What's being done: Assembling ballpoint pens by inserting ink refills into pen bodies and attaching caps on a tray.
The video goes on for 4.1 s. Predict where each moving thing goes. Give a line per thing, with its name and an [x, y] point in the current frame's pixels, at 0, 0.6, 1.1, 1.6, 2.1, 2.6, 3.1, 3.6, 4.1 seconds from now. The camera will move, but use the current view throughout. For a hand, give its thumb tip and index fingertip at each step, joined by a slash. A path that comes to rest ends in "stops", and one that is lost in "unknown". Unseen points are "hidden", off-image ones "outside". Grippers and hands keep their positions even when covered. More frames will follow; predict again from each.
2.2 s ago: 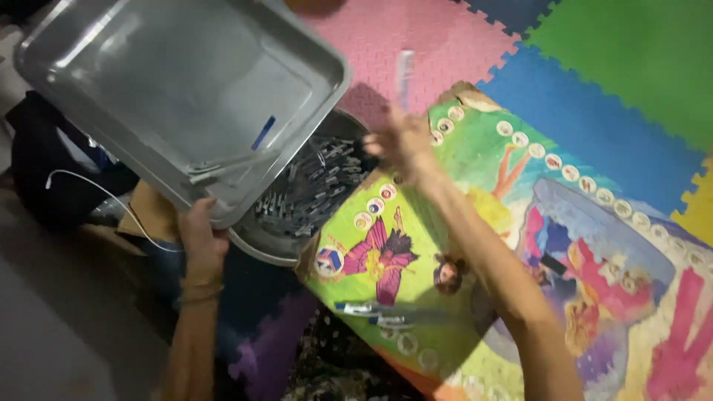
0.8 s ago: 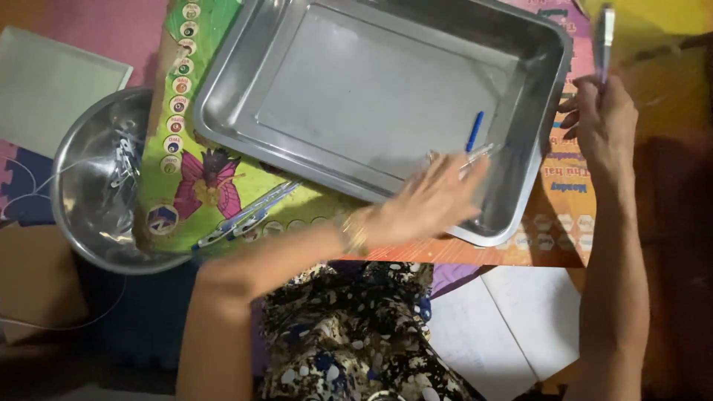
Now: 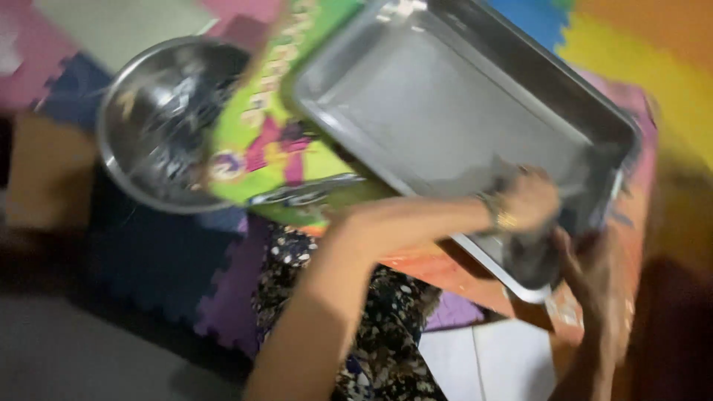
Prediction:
rectangular steel tray: [468, 139] hidden hidden [469, 144] [474, 164] [463, 170] [462, 170] [457, 173] [453, 177]
blue and white ballpoint pen: [610, 200] hidden hidden [540, 233] [629, 289] [458, 274] [486, 267] [487, 294] [484, 303]
blue and white ballpoint pen: [299, 189] [299, 189] [299, 189] [299, 189] [299, 189] hidden hidden hidden [243, 178]
blue and white ballpoint pen: [323, 193] [323, 193] [323, 193] [323, 193] [323, 193] [323, 193] [323, 193] [302, 292] [242, 182]
bunch of empty pen barrels: [315, 149] [209, 127] hidden hidden hidden hidden hidden hidden hidden
left hand: [537, 207]/[536, 200] [220, 114]/[214, 91] outside [250, 184]/[246, 165] [163, 193]/[166, 179] [300, 262]/[295, 250] [268, 254]/[263, 247] [285, 291]/[292, 271] [244, 195]/[234, 183]

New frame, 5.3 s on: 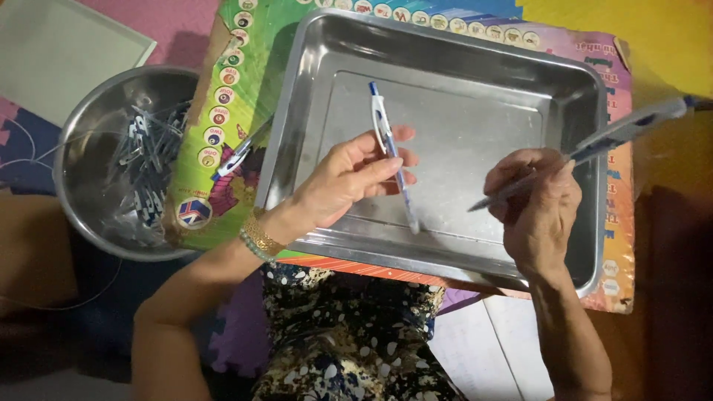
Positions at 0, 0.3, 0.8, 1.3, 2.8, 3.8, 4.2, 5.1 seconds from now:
blue and white ballpoint pen: [579, 154] [530, 174] [524, 178] [474, 223] [519, 142] [518, 94] [527, 99] [396, 158]
blue and white ballpoint pen: [392, 154] [404, 177] [407, 186] [413, 180] [379, 118] [361, 56] [378, 75] [378, 75]
blue pen plunger: [373, 88] [416, 116] [429, 128] [444, 120] [493, 201] [420, 153] [420, 153] [406, 161]
blue ink refill: hidden hidden hidden hidden [464, 156] [476, 108] [483, 116] [519, 111]
left hand: [400, 163]/[409, 134] [407, 187]/[419, 151] [415, 196]/[422, 163] [421, 193]/[427, 164] [388, 120]/[394, 119] [366, 52]/[377, 53] [443, 116]/[441, 118] [256, 145]/[252, 116]
right hand: [551, 162]/[495, 172] [451, 172]/[468, 166] [438, 171]/[452, 171] [432, 182]/[437, 188] [480, 177]/[471, 171] [502, 119]/[506, 110] [511, 124]/[513, 115] [417, 159]/[403, 153]

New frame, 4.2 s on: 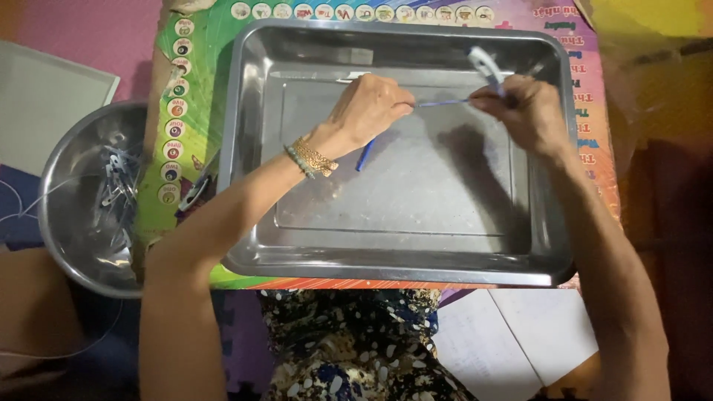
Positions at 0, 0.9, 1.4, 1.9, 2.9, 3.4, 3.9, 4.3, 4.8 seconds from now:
blue and white ballpoint pen: [490, 76] [368, 157] [479, 181] [459, 113] [494, 135] [487, 157] [437, 238] [465, 94] [616, 76]
blue and white ballpoint pen: [198, 187] [203, 178] [205, 174] [123, 125] [362, 178] [373, 177] [375, 175] [375, 187] [377, 218]
blue pen plunger: [364, 156] [367, 163] [470, 208] [463, 209] stops
blue pen plunger: hidden hidden hidden hidden [382, 111] [390, 114] [388, 108] [414, 135] [541, 109]
blue ink refill: [442, 102] [476, 94] stops
left hand: [405, 108]/[404, 110] [223, 166]/[214, 138] [209, 182]/[209, 163] [198, 144]/[191, 129] [374, 181]/[386, 158] [384, 185]/[390, 155] [389, 181]/[387, 157] [387, 196]/[399, 164] [381, 227]/[415, 165]
right hand: [478, 105]/[478, 95] [388, 154]/[374, 150] [494, 197]/[489, 192] [442, 147]/[423, 148] [480, 126]/[442, 150] [413, 159]/[430, 153] [387, 185]/[382, 181] [429, 134]/[417, 129] [580, 80]/[572, 87]

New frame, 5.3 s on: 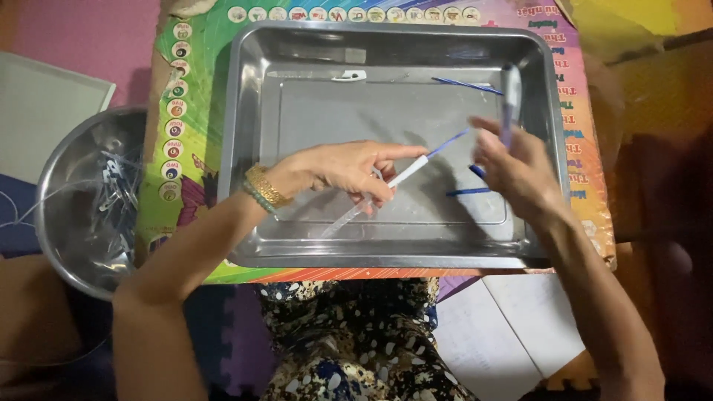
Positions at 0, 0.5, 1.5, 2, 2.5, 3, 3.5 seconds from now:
blue and white ballpoint pen: [508, 111] [514, 64] [564, 50] [555, 100] [578, 118] [596, 140] [584, 127]
blue and white ballpoint pen: [379, 195] [362, 93] [356, 85] [343, 88] stops
blue ink refill: [448, 143] [455, 95] [477, 79] [467, 119] stops
bunch of ballpoint pens: hidden hidden hidden hidden hidden [202, 202] [202, 224]
left hand: [385, 199]/[426, 151] [371, 87]/[372, 94] [401, 90]/[397, 95] [147, 59]/[140, 43] [197, 211]/[174, 197] [216, 221]/[185, 208] [214, 243]/[201, 244]
right hand: [481, 141]/[472, 126] [489, 82]/[486, 87] [520, 62]/[514, 71] [558, 124]/[561, 113] [577, 130]/[580, 127] [602, 149]/[601, 138] [589, 137]/[593, 132]

